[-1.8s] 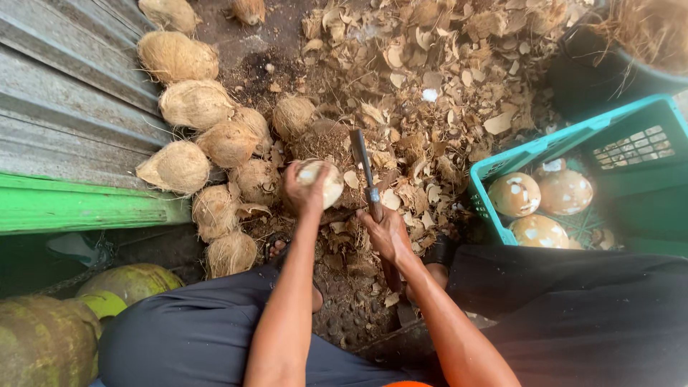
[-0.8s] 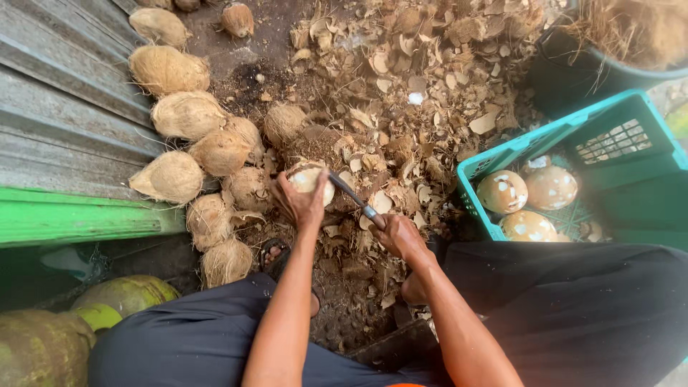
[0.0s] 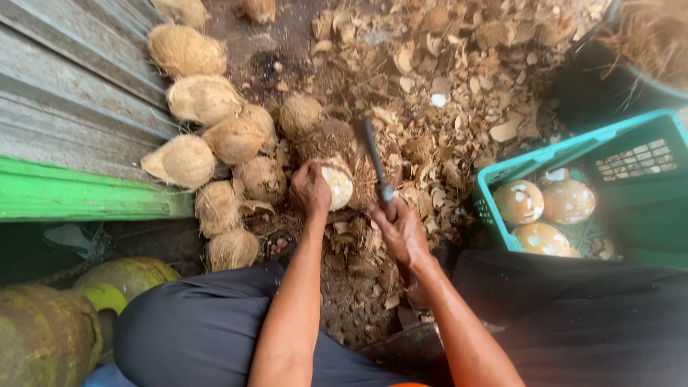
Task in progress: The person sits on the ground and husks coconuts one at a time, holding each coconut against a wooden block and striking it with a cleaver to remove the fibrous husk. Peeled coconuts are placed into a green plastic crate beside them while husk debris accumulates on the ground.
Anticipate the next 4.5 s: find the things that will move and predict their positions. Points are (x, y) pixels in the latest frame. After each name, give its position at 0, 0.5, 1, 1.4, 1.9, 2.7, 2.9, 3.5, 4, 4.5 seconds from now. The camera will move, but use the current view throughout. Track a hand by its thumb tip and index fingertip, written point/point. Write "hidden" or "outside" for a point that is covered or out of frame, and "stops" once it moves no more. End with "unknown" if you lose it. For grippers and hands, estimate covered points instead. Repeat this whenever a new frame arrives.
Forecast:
cleaver with wooden handle: (380, 172) (375, 180) (360, 189) (378, 187) (359, 186) (382, 169) (355, 192) (359, 188) stops
left hand: (315, 159)/(322, 166) (315, 163)/(316, 165) (319, 160)/(324, 162) (320, 161)/(320, 162) (319, 164)/(324, 166) (316, 158)/(315, 161) (317, 163)/(321, 166) (319, 159)/(320, 163) (320, 155)/(313, 153) (314, 161)/(309, 166)
right hand: (371, 210)/(389, 228) (367, 214)/(378, 230) (365, 219)/(368, 232) (365, 211)/(377, 231) (358, 216)/(376, 231) (370, 205)/(384, 224) (355, 215)/(368, 231) (355, 219)/(369, 233) (358, 217)/(366, 215) (358, 221)/(364, 233)

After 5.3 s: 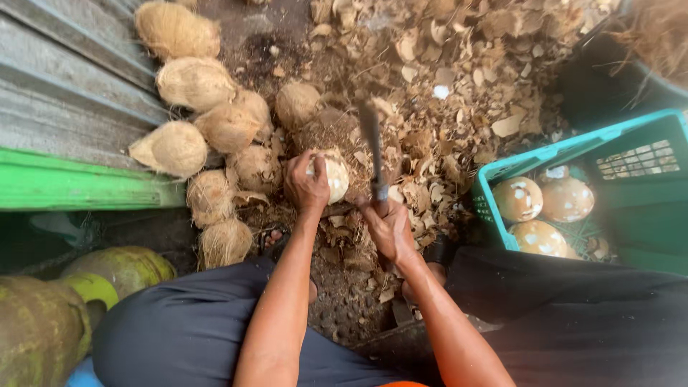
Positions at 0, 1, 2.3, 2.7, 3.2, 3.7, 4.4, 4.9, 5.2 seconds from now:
cleaver with wooden handle: (377, 167) (369, 166) (377, 170) (380, 164) (365, 178) (366, 186) (360, 186) (359, 189) (371, 180)
left hand: (319, 153)/(312, 151) (324, 151)/(314, 155) (335, 177)/(303, 159) (332, 167)/(306, 154) (326, 155)/(308, 157) (321, 157)/(316, 162) (324, 154)/(311, 157) (323, 152)/(314, 156) (324, 160)/(309, 155)
right hand: (363, 204)/(372, 221) (362, 207)/(371, 221) (368, 208)/(371, 221) (370, 204)/(379, 211) (360, 215)/(374, 231) (369, 226)/(381, 233) (359, 225)/(364, 226) (356, 220)/(363, 230) (372, 217)/(376, 223)

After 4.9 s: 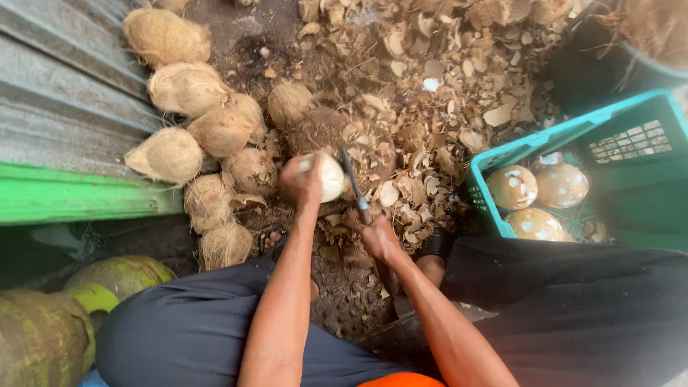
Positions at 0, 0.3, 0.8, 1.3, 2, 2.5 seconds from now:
cleaver with wooden handle: (355, 186) (367, 176) (352, 181) (350, 187) (358, 183) (353, 177)
left hand: (317, 152)/(309, 157) (318, 160)/(304, 156) (309, 148)/(302, 153) (317, 145)/(301, 145) (312, 145)/(299, 151) (313, 147)/(304, 151)
right hand: (354, 217)/(362, 227) (370, 213)/(374, 219) (353, 213)/(364, 223) (352, 217)/(356, 222) (359, 216)/(376, 227) (348, 209)/(363, 221)

